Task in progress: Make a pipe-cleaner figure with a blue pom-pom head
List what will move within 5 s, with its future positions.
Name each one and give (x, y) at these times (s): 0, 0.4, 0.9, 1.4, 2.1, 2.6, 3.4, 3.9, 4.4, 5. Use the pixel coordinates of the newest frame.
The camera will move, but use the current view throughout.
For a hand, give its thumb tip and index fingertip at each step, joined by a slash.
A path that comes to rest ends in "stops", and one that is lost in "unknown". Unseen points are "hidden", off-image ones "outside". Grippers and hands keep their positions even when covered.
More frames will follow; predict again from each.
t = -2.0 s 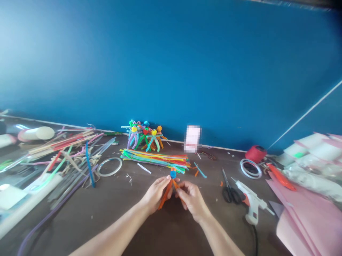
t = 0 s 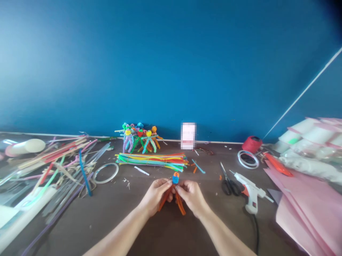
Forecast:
white hot glue gun: (252, 191) (252, 191) (252, 191) (250, 190) (210, 188) (193, 185) (245, 189) stops
left hand: (173, 181)/(174, 187) (175, 182)/(175, 187) (175, 183)/(175, 188) (170, 179)/(171, 182) (168, 178)/(168, 181) (168, 178)/(168, 182) (169, 177)/(170, 183) (172, 180)/(170, 186) (173, 182)/(171, 188) (171, 179)/(171, 183)
right hand: (175, 185)/(174, 191) (175, 186)/(173, 191) (175, 186)/(175, 193) (243, 183)/(256, 194) (214, 202)/(219, 195) (198, 200)/(202, 191) (244, 185)/(250, 187) (174, 175)/(172, 169) (174, 179)/(172, 173) (174, 178)/(173, 171)

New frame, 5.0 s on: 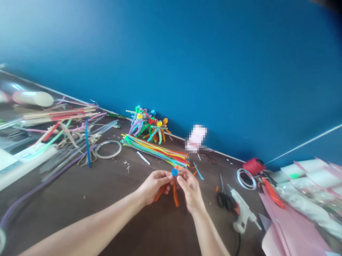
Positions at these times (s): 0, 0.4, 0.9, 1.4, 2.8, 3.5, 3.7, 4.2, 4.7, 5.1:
orange pipe-cleaner figure with blue pom-pom head: (174, 179) (172, 177) (175, 178) (170, 171) (168, 169) stops
left hand: (174, 177)/(173, 180) (173, 174)/(171, 178) (175, 176)/(173, 181) (170, 170)/(168, 172) (168, 171)/(167, 169) (168, 169)/(167, 170) (168, 169)/(167, 170) (168, 170)/(167, 170) (168, 168)/(167, 169) (166, 167)/(167, 169)
right hand: (178, 177)/(177, 169) (173, 180)/(173, 186) (178, 176)/(176, 183) (195, 169)/(194, 167) (183, 169)/(183, 169) (183, 162)/(181, 160) (183, 162)/(181, 161) (180, 165)/(179, 166) (179, 167)/(180, 171) (180, 170)/(182, 174)

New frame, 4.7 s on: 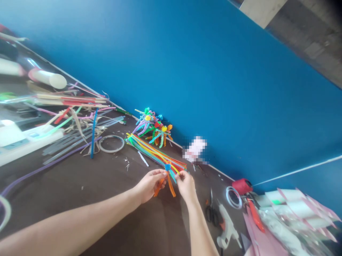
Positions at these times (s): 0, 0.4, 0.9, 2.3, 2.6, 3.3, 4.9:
orange pipe-cleaner figure with blue pom-pom head: (167, 174) (167, 174) (169, 177) (166, 175) (169, 180) (173, 183) (172, 191)
red pipe cleaner: hidden hidden (156, 157) hidden outside (214, 231) hidden
left hand: (168, 174)/(166, 174) (167, 172)/(166, 174) (169, 175)/(167, 177) (166, 173)/(164, 174) (168, 179)/(167, 180) (170, 173)/(171, 169) (170, 191)/(169, 190)
right hand: (177, 174)/(176, 178) (177, 177)/(178, 182) (177, 182)/(177, 184) unknown

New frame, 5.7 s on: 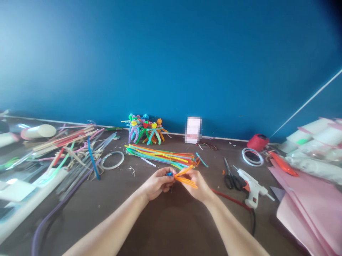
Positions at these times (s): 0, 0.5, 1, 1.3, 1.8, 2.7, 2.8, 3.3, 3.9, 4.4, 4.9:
red pipe cleaner: (220, 194) (220, 193) (219, 192) (221, 195) (223, 197) (224, 199) (224, 199) (226, 202) (227, 203) (225, 203) (224, 204)
right hand: (178, 178)/(177, 179) (180, 177)/(181, 178) (181, 177)/(181, 178) (179, 176)/(181, 181) (181, 176)/(179, 179) (182, 174)/(180, 179) (182, 173)/(180, 178) (180, 182)/(183, 183) (179, 182)/(183, 182) (178, 182)/(183, 182) (176, 179)/(179, 183)

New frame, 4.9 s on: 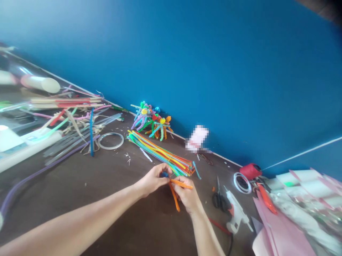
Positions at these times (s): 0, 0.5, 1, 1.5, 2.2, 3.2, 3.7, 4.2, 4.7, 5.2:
red pipe cleaner: (214, 223) (211, 220) (212, 222) (212, 222) (212, 223) (205, 214) (205, 226) (206, 231) (205, 216) (206, 210)
left hand: (169, 180)/(171, 175) (170, 179)/(171, 173) (170, 180)/(173, 180) (170, 181)/(172, 180) (171, 182)/(171, 182) (167, 175)/(168, 176) (167, 176)/(169, 176) (167, 176)/(170, 176) (167, 178)/(170, 178) (168, 180)/(171, 180)
right hand: (172, 183)/(173, 187) (172, 180)/(173, 184) (174, 180)/(175, 184) (174, 181)/(174, 184) (173, 183)/(174, 187) (175, 182)/(173, 181) stops

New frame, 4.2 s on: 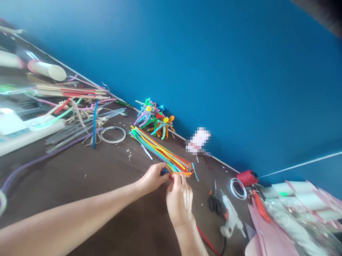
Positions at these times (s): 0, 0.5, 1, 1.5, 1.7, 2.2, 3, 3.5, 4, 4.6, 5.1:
orange pipe-cleaner figure with blue pom-pom head: (170, 174) (170, 175) (170, 177) (173, 183) (173, 185) (177, 193) (172, 178) (171, 176) (170, 175) (171, 181) (174, 192)
red pipe cleaner: (201, 233) (202, 218) (203, 212) (198, 212) (196, 212) (191, 213) (180, 198) (215, 253) (215, 252) (205, 229) (198, 215)
left hand: (167, 175)/(169, 176) (167, 177)/(169, 177) (168, 179)/(170, 179) (170, 184)/(172, 185) (170, 185)/(172, 186) (173, 190)/(175, 195) (171, 178)/(170, 179) (168, 175)/(171, 175) (169, 174)/(169, 176) (169, 181)/(171, 182) (174, 192)/(171, 193)
right hand: (175, 182)/(170, 180) (176, 183)/(172, 182) (176, 180)/(172, 181) (176, 184)/(173, 187) (176, 186)/(174, 190) (177, 189)/(176, 192) (174, 179)/(172, 182) (172, 180)/(170, 176) (171, 180)/(169, 177) (182, 179)/(178, 179) (179, 187)/(179, 191)

